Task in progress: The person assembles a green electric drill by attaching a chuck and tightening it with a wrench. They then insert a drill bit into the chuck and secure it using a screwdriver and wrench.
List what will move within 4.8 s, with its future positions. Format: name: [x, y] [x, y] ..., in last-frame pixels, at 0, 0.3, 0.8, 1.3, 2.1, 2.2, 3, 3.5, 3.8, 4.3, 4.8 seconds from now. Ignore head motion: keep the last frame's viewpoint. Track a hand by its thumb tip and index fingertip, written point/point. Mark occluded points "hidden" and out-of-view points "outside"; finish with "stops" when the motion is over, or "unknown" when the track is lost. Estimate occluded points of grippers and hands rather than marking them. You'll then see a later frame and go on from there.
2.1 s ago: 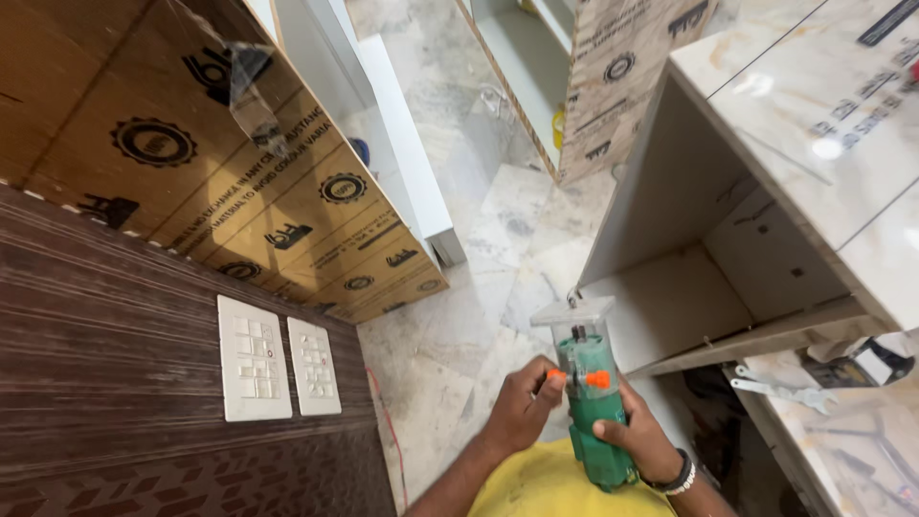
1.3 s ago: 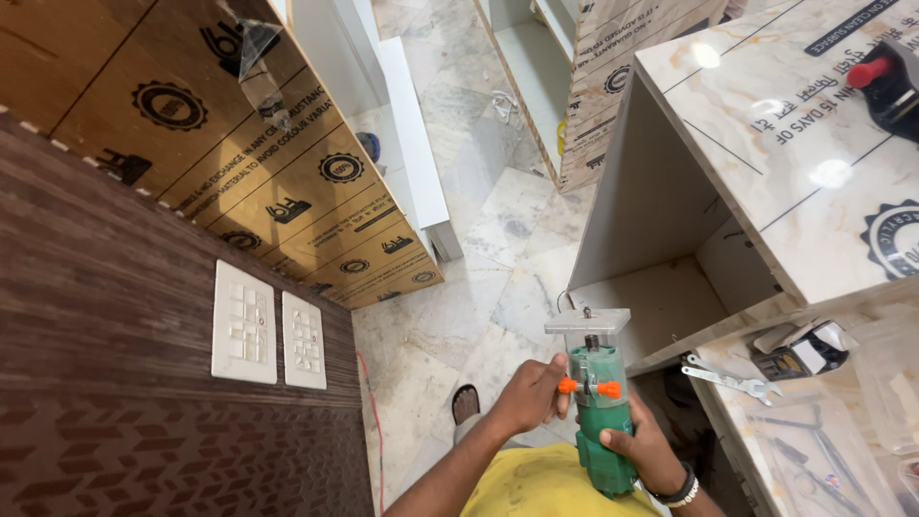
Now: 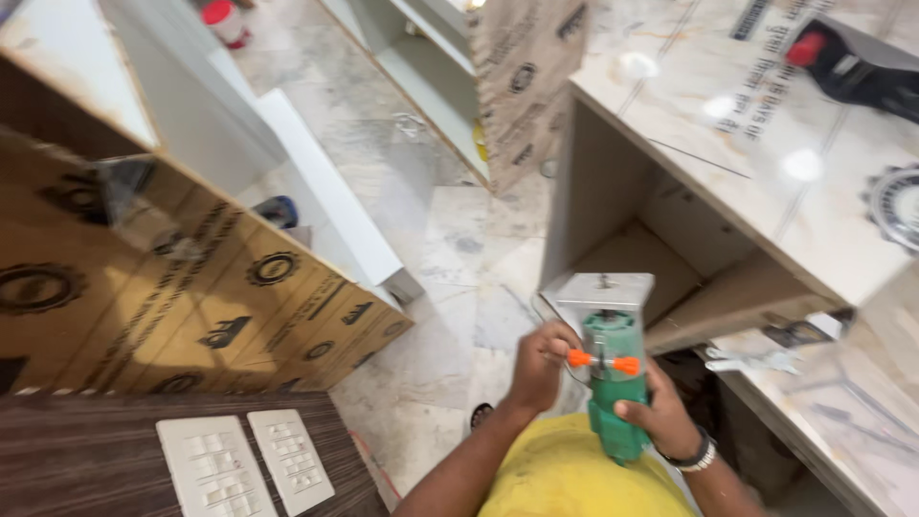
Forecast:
green electric router (drill): [617, 391] [612, 401] [595, 394] [600, 413] [615, 414] [617, 413] [629, 408] [650, 421] [654, 429] [618, 408] [560, 381]
clear router base with orange knobs: [606, 327] [604, 338] [581, 329] [493, 269] [518, 284] [514, 286] [548, 258] [789, 174] [774, 155] [806, 183] [806, 183]
left hand: [565, 346]/[577, 355] [565, 352]/[603, 332] [572, 334]/[598, 321] [458, 280]/[514, 259] [480, 292]/[538, 284] [476, 294]/[533, 285] [527, 275]/[533, 244] [776, 168]/[738, 130] [771, 147]/[739, 114] [610, 333]/[618, 304] [554, 355]/[572, 349]
right hand: [618, 406]/[614, 355] [621, 419]/[596, 372] [596, 402]/[568, 378] [610, 438]/[573, 401] [628, 436]/[587, 389] [636, 428]/[584, 387] [665, 410]/[602, 378] [689, 426]/[628, 384] [692, 436]/[628, 392] [654, 414]/[606, 369] [585, 410]/[583, 377]

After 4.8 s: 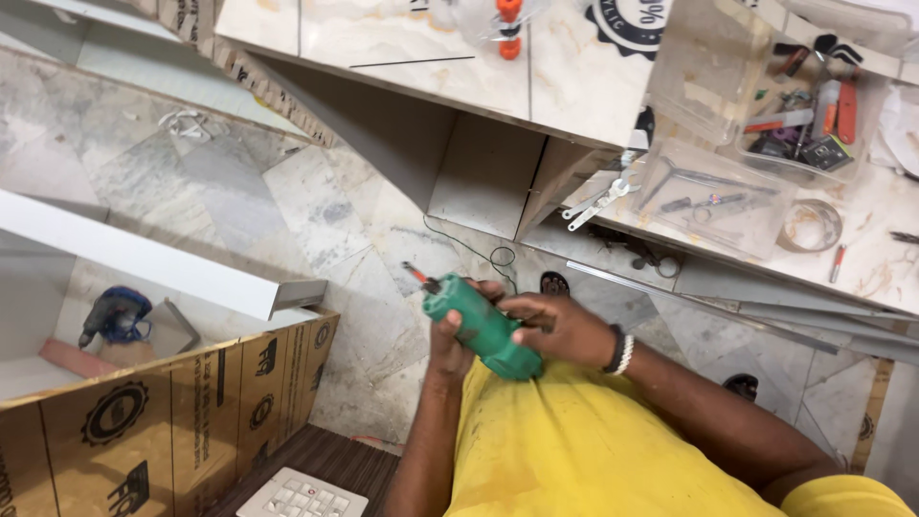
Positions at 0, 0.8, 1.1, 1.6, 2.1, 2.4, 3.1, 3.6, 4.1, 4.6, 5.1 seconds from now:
green electric router (drill): [480, 326] [500, 305] [504, 310] [501, 323] [506, 325] [510, 320] [499, 351] [498, 374] [504, 358] [547, 365] [706, 349]
small flat steel wrench: [599, 205] [599, 205] [599, 205] [599, 205] [599, 205] [599, 205] [566, 240] [567, 253] [632, 256] [653, 312] hidden
left hand: [454, 315]/[474, 287] [492, 286]/[487, 261] [501, 300]/[486, 267] [500, 317]/[514, 270] [489, 297]/[510, 266] [490, 291]/[508, 259] [471, 328]/[481, 289] [459, 357]/[466, 316] [483, 335]/[490, 294] [573, 359]/[568, 319] [794, 353]/[760, 300]
right hand: [516, 336]/[502, 302] [505, 340]/[493, 304] [512, 345]/[496, 311] [510, 357]/[493, 321] [514, 355]/[510, 335] [550, 320]/[532, 306] [566, 240]/[555, 219] [576, 238]/[575, 232] [622, 239]/[625, 225] [602, 319]/[592, 311] [693, 376]/[671, 354]

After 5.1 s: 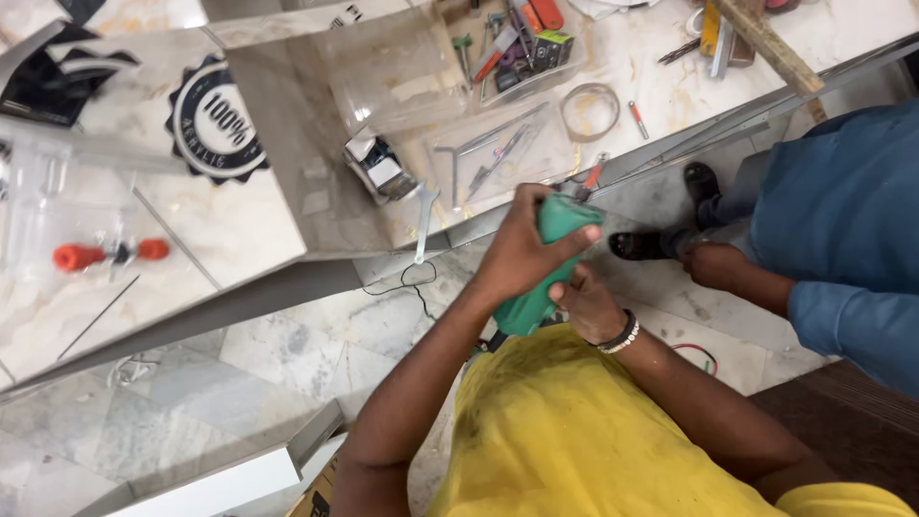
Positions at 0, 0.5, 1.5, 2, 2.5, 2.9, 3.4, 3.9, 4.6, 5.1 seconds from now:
green electric router (drill): [546, 266] [640, 186] [632, 177] [653, 144] [619, 147] [567, 133] [563, 112] [555, 108] [556, 95] [556, 95]
small flat steel wrench: hidden hidden hidden hidden [675, 107] [586, 135] [624, 78] [649, 62] [566, 64] outside
large flat steel wrench: [425, 223] [425, 223] [425, 223] [425, 223] [425, 223] [425, 223] [425, 223] [425, 223] [402, 256] [547, 123]
small clear plastic box: [491, 155] [498, 136] [563, 38] outside outside stops
thin brown tape roll: [590, 112] [590, 112] hidden hidden [514, 120] [449, 130] stops
left hand: [586, 233]/[550, 197] [490, 203]/[451, 113] [525, 49]/[525, 69] outside [519, 153]/[517, 137] [566, 182]/[532, 117] [550, 157]/[527, 103] [537, 140]/[508, 102] [409, 260]/[399, 257] [547, 114]/[539, 118]
right hand: [559, 290]/[542, 278] [670, 183]/[613, 183] [663, 161]/[606, 171] [686, 123]/[631, 146] [639, 133]/[615, 158] [570, 131]/[563, 160] [586, 145]/[584, 140] [603, 132]/[603, 121] [564, 113]/[561, 109] [613, 140]/[595, 124]

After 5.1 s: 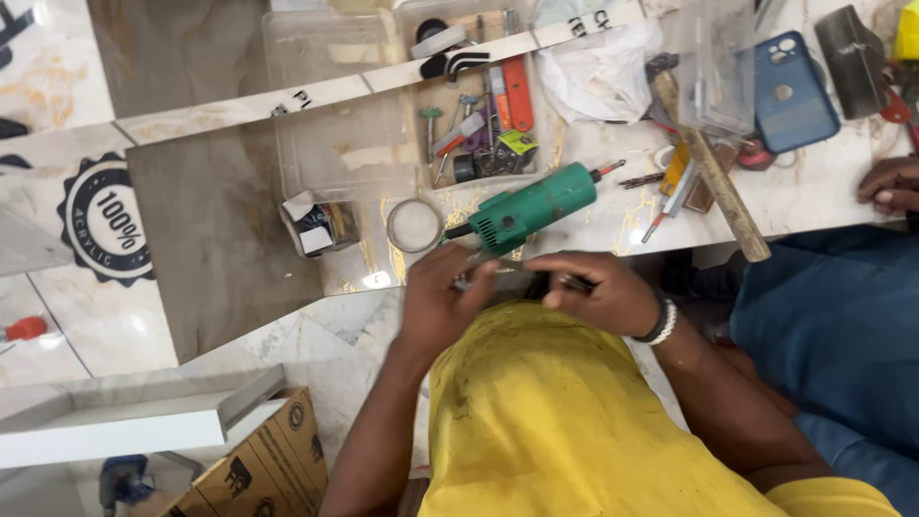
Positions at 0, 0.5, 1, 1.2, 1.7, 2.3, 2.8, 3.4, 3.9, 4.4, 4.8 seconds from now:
green electric router (drill): [533, 207] [533, 207] [519, 223] [518, 224] [519, 224] [519, 224] [519, 224] [519, 224] [508, 224] [513, 226] [518, 224]
small flat steel wrench: [572, 281] [621, 261] [668, 205] [678, 207] [667, 227] [624, 239] [629, 233] [624, 248] [602, 213] [584, 234] [589, 205]
large flat steel wrench: [488, 273] [607, 269] [705, 210] [712, 215] [650, 259] [674, 254] [694, 249] [702, 245] [661, 227] [639, 269] [636, 211]
left hand: [486, 271]/[479, 270] [625, 243]/[611, 238] [560, 232]/[561, 188] [563, 238]/[566, 193] [614, 264]/[623, 248] [611, 284]/[610, 270] [640, 290]/[632, 258] [595, 269]/[591, 249] [571, 229]/[567, 184] [571, 237]/[576, 193] [589, 235]/[578, 193]
right hand: [554, 295]/[543, 272] [609, 270]/[607, 267] [669, 202]/[649, 201] [669, 210]/[656, 212] [673, 214]/[648, 206] [626, 260]/[629, 210] [668, 226]/[636, 214] [652, 244]/[641, 237] [603, 226]/[607, 203] [586, 270]/[586, 246] [582, 216]/[587, 195]

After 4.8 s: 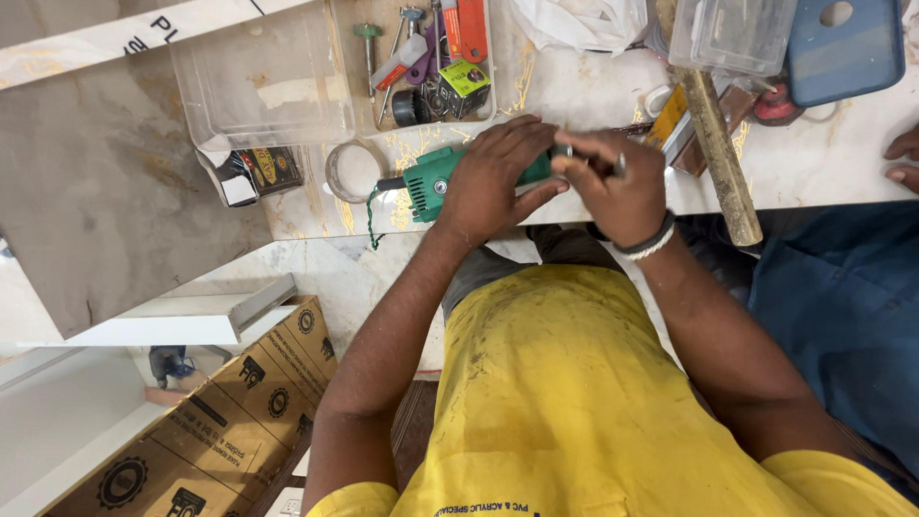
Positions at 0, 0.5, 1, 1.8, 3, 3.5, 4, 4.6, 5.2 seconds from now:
green electric router (drill): [478, 175] [464, 173] [462, 169] [461, 172] [455, 170] [473, 156] [462, 153] [458, 174] [466, 158]
small flat steel wrench: [564, 151] [538, 122] [537, 111] [534, 111] hidden hidden hidden hidden hidden
large flat steel wrench: [615, 165] [611, 100] [609, 108] hidden hidden hidden hidden hidden hidden
left hand: [564, 188]/[554, 134] [541, 143]/[532, 118] [542, 138]/[530, 112] [547, 124]/[534, 107] [522, 37]/[528, 62] [551, 31]/[563, 40] [537, 11]/[545, 27] [542, 57]/[540, 51] [531, 12]/[539, 27]
right hand: [555, 164]/[562, 138] [656, 55]/[581, 74] [632, 84]/[581, 136] [574, 143]/[560, 143] [584, 120]/[568, 147] [570, 129]/[552, 155] [609, 70]/[586, 110] [581, 12]/outside [605, 38]/[585, 40]

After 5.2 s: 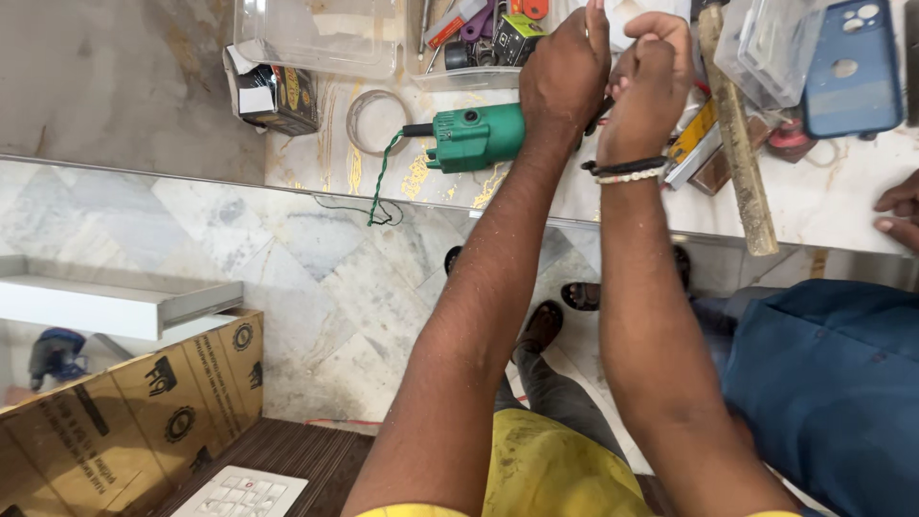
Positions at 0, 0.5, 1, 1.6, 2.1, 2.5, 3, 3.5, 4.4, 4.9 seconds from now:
green electric router (drill): [500, 134] [480, 128] [489, 148] [505, 131] [510, 113] [501, 114] [514, 122] [514, 122] [517, 147] [516, 146]
small flat steel wrench: hidden hidden hidden [607, 45] [615, 21] hidden hidden hidden [600, 46] [600, 46]
left hand: [598, 3]/[594, 32] [597, 48]/[580, 80] [600, 49]/[582, 80] [621, 11]/[604, 52] outside/[621, 28] outside/[625, 2] outside/[625, 25] outside [568, 178]/[574, 111] [574, 176]/[578, 113]
right hand: [655, 38]/[639, 34] [671, 76]/[657, 74] [622, 156]/[602, 162] [740, 116]/[723, 122] [653, 139]/[645, 111] [592, 128]/[592, 116] [592, 138]/[603, 116] [598, 137]/[600, 116] [603, 159]/[608, 134] [615, 184]/[624, 121]

